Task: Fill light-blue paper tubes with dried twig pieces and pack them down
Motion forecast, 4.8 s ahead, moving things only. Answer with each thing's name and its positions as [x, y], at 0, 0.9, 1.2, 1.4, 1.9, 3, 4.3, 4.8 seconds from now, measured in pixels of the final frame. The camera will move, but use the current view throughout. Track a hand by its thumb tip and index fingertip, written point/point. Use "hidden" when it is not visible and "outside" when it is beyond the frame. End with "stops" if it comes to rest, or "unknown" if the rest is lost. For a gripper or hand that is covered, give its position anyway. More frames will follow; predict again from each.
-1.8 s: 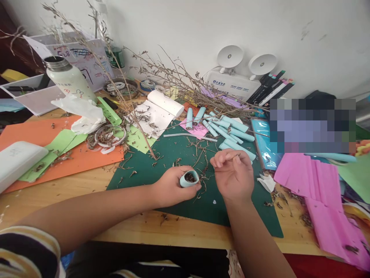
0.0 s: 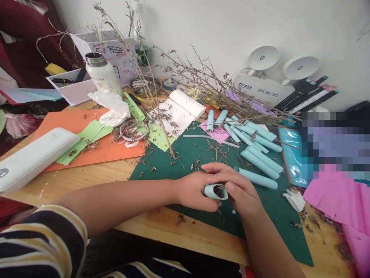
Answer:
light-blue paper tube: [215, 192] [212, 186] [211, 186] [210, 186] [210, 186] [215, 191] [218, 191] [218, 187]
left hand: [217, 203]/[223, 200] [220, 202]/[215, 196] [220, 203]/[214, 196] [219, 203]/[214, 196] [219, 203]/[214, 195] [223, 206]/[230, 201] [217, 206]/[216, 197] [215, 201]/[217, 195]
right hand: [226, 183]/[208, 182] [225, 175]/[224, 176] [230, 178]/[231, 181] [231, 179]/[233, 182] [252, 177]/[242, 182] [239, 197]/[211, 185] unknown

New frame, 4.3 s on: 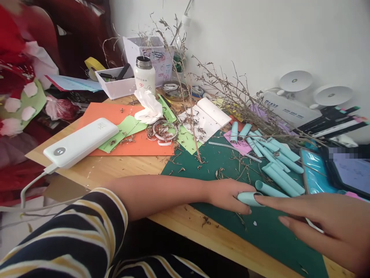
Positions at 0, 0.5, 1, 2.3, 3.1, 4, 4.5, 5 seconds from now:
light-blue paper tube: [249, 199] [249, 196] [250, 197] [253, 207] [245, 199] [245, 198] stops
left hand: [247, 214]/[247, 205] [245, 209]/[246, 203] [245, 211]/[247, 206] [243, 218]/[245, 212] [243, 211]/[243, 207] stops

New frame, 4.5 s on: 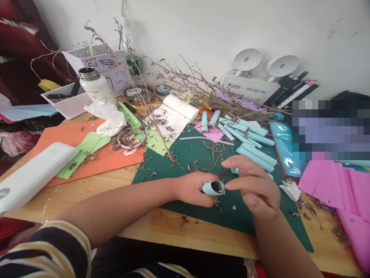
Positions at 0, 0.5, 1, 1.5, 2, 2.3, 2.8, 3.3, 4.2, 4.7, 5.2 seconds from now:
light-blue paper tube: [213, 188] [212, 188] [211, 191] [209, 189] [201, 184] [204, 184] [211, 190] [210, 189] [211, 189] [212, 188] [213, 173]
left hand: [213, 203]/[212, 197] [213, 202]/[213, 196] [218, 208]/[229, 203] [216, 206]/[232, 203] [213, 199]/[222, 195] [211, 198]/[209, 195] [210, 203]/[213, 200] [208, 202]/[212, 199] [216, 206]/[215, 198] [223, 213]/[211, 195] [212, 161]/[221, 170]
right hand: [244, 199]/[225, 191] [249, 207]/[224, 193] [221, 204]/[218, 200] [219, 202]/[216, 198] [205, 194]/[210, 194] [219, 192]/[220, 196] [236, 200]/[219, 194] [234, 203]/[216, 195] [229, 205]/[235, 211] [286, 211]/[320, 229] outside

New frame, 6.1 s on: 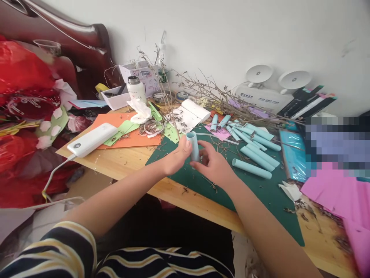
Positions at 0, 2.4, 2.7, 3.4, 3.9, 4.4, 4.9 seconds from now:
light-blue paper tube: [193, 147] [207, 153] [205, 156] [209, 143] [205, 142] [205, 146] [202, 148]
right hand: [194, 161]/[194, 144] [203, 157]/[202, 149] [206, 158]/[201, 148] [205, 154]/[204, 142] [206, 151]/[205, 139] [206, 155]/[204, 142] [205, 157]/[202, 146]

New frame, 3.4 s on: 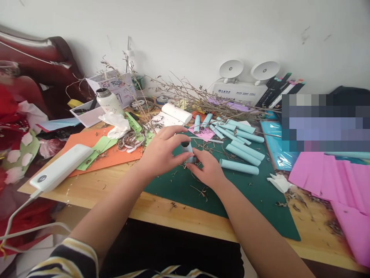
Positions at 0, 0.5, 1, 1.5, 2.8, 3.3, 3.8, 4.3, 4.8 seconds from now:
light-blue paper tube: [188, 152] [184, 151] [186, 155] [184, 157] [179, 156] [178, 158] [177, 160] [176, 156] [180, 160]
left hand: [188, 153]/[188, 144] [178, 151]/[177, 143] [176, 156]/[180, 153] [176, 165]/[183, 161] [172, 139]/[174, 144] [172, 148]/[173, 149] [172, 155]/[169, 156] [173, 150]/[171, 149] [177, 154]/[174, 152]
right hand: [187, 164]/[186, 150] [187, 160]/[186, 147] [189, 164]/[186, 150] [188, 167]/[184, 154] [185, 174]/[180, 162] [186, 174]/[178, 160] [188, 173]/[176, 168] [182, 186]/[175, 161] [182, 188]/[175, 164]

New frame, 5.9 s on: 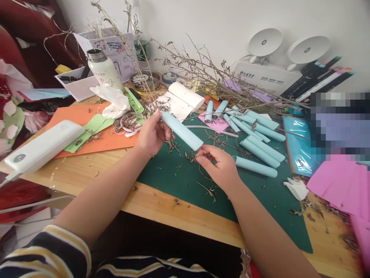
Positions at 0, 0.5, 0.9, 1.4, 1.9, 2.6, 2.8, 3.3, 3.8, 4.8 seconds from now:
light-blue paper tube: [182, 131] [187, 133] [178, 125] [186, 137] [191, 150] [190, 151] [189, 154] [184, 148] [186, 147] [199, 177]
left hand: [159, 107]/[165, 125] [179, 126]/[175, 123] [171, 116]/[163, 115] [184, 126]/[178, 113] [195, 140]/[192, 127] [191, 135]/[198, 133] [191, 137]/[200, 140] [188, 130]/[192, 129] [197, 156]/[194, 154] [201, 184]/[205, 176]
right hand: [198, 157]/[195, 150] [202, 154]/[198, 154] [199, 158]/[204, 169] [195, 167]/[198, 139] [183, 187]/[182, 149] [185, 176]/[182, 159] [180, 177]/[182, 160] [180, 184]/[177, 158] [200, 160]/[205, 167] [205, 167]/[204, 173]

